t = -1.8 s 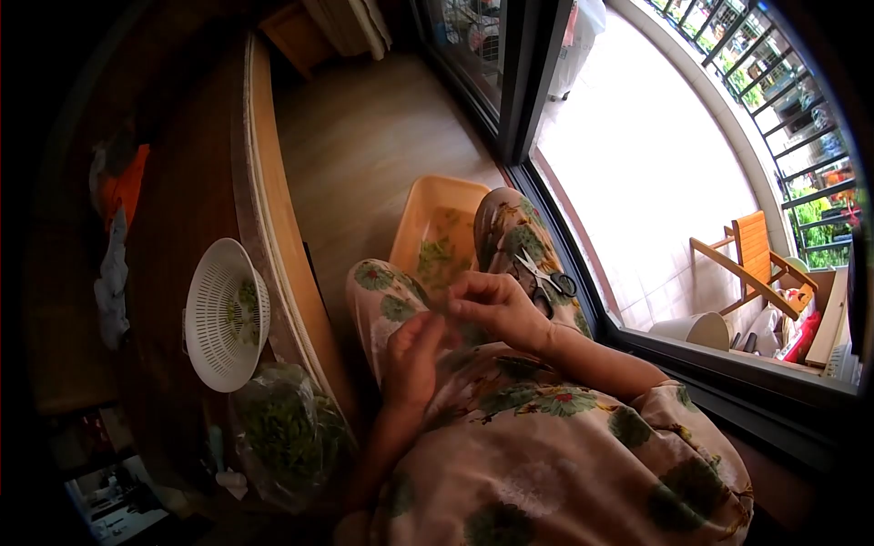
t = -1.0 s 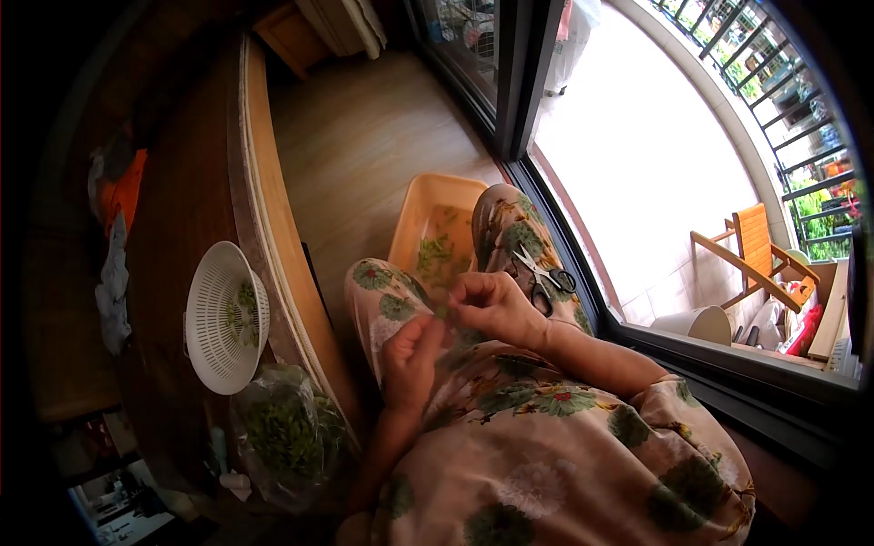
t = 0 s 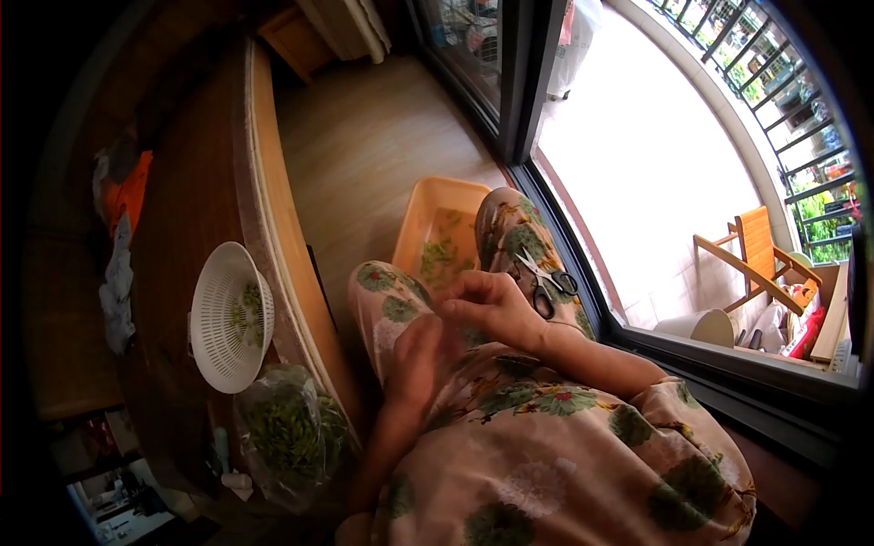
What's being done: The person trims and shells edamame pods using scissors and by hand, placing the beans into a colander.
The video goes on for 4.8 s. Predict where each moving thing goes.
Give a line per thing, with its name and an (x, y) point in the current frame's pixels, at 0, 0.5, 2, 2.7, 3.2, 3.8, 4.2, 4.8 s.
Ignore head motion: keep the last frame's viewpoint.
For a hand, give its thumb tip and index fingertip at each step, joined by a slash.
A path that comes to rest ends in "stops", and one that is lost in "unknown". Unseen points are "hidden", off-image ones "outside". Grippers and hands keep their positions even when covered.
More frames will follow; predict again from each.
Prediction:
green edamame pod: (438, 308) (444, 313) (417, 307) (432, 311) hidden hidden hidden (411, 310)
left hand: (432, 319)/(449, 325) (434, 323)/(450, 335) (407, 316)/(427, 316) (430, 322)/(452, 321) (425, 341)/(440, 332) (422, 336)/(439, 335) (422, 338)/(435, 337) (396, 327)/(405, 319)
right hand: (449, 309)/(445, 309) (451, 303)/(448, 313) (472, 277)/(465, 273) outside (245, 401)/(222, 400) (217, 330)/(205, 333) (197, 341)/(194, 333) (415, 317)/(413, 315)

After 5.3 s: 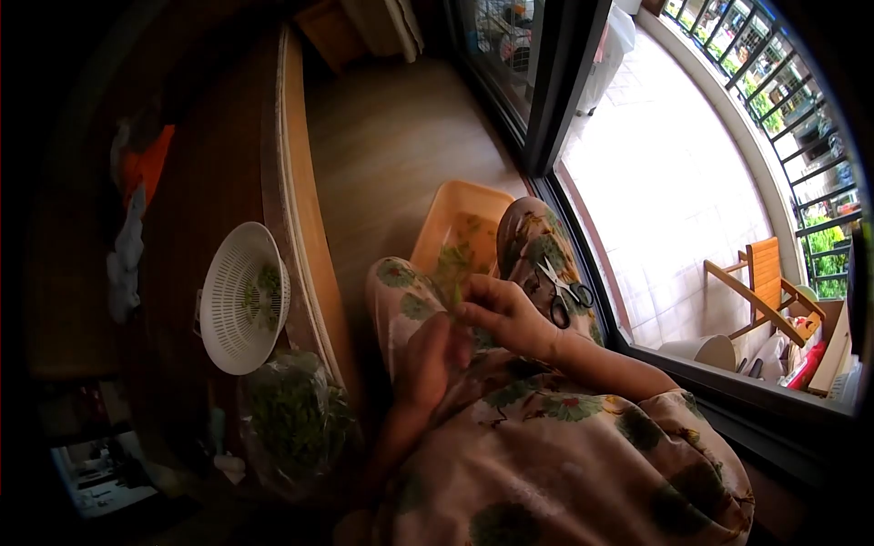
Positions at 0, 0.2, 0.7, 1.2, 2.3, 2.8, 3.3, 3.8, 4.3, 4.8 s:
green edamame pod: (455, 300) (458, 312) (463, 311) (459, 313) (450, 309) (449, 310) (440, 312) (446, 312) (450, 310) (451, 307)
left hand: (437, 319)/(462, 333) (444, 322)/(460, 332) (454, 331)/(461, 338) (457, 330)/(464, 340) (439, 324)/(452, 345) (450, 318)/(454, 322) (437, 310)/(442, 321) (443, 316)/(445, 327) stops
right hand: (459, 311)/(458, 311) (462, 320)/(461, 319) (470, 327)/(470, 330) (469, 328)/(472, 327) (458, 326)/(457, 323) (465, 327)/(467, 317) (465, 337)/(465, 320) (467, 331)/(466, 320) (467, 333)/(464, 323) (473, 322)/(473, 314)

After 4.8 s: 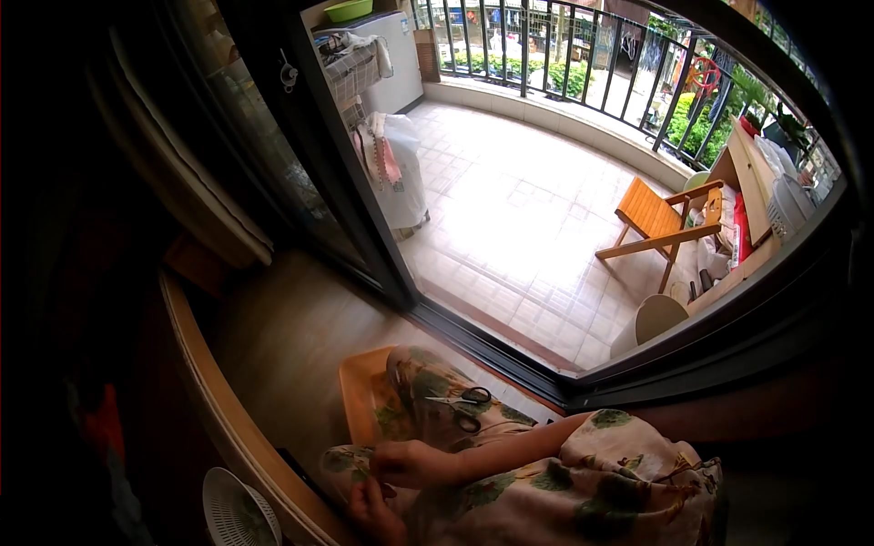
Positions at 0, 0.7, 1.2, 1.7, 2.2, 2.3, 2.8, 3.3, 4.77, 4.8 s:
green edamame pod: hidden hidden hidden hidden hidden hidden hidden outside (382, 486) (382, 486)
left hand: (367, 478)/(378, 488) (367, 475)/(380, 486) (366, 454)/(350, 442) (377, 472)/(379, 467) outside/(230, 539) outside outside outside (389, 497)/(384, 491) (389, 496)/(383, 491)
right hand: (381, 477)/(378, 472) (389, 483)/(388, 476) (390, 464)/(379, 456) (392, 472)/(383, 466) (393, 489)/(381, 488) (393, 489)/(382, 488) (395, 493)/(385, 493) (395, 495)/(386, 495) (386, 485)/(386, 485) (386, 485)/(386, 485)

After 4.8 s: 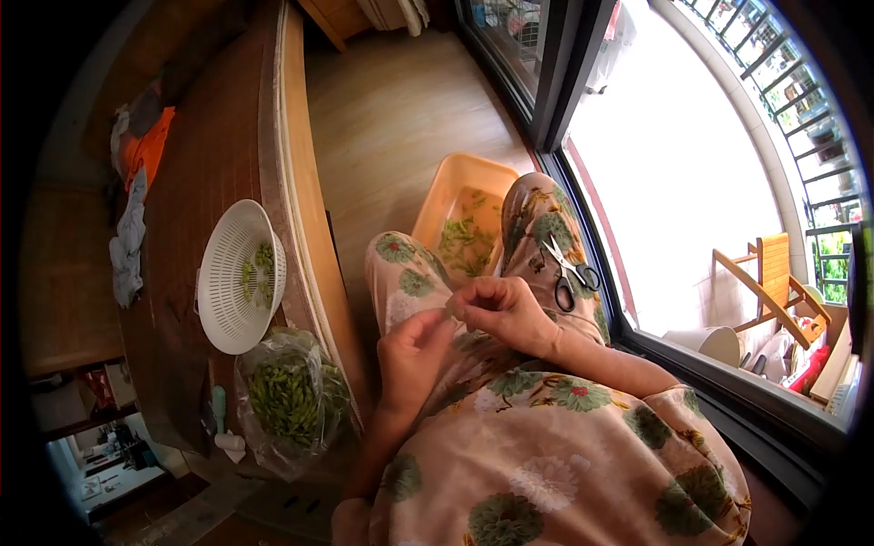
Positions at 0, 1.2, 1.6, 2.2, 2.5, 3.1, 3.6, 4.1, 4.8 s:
left hand: (448, 327)/(443, 316) (445, 321)/(448, 312) (436, 318)/(454, 319) (432, 314)/(444, 315) (435, 317)/(440, 311) (430, 313)/(442, 312) (434, 310)/(439, 313) (433, 316)/(448, 330) (445, 318)/(449, 311)

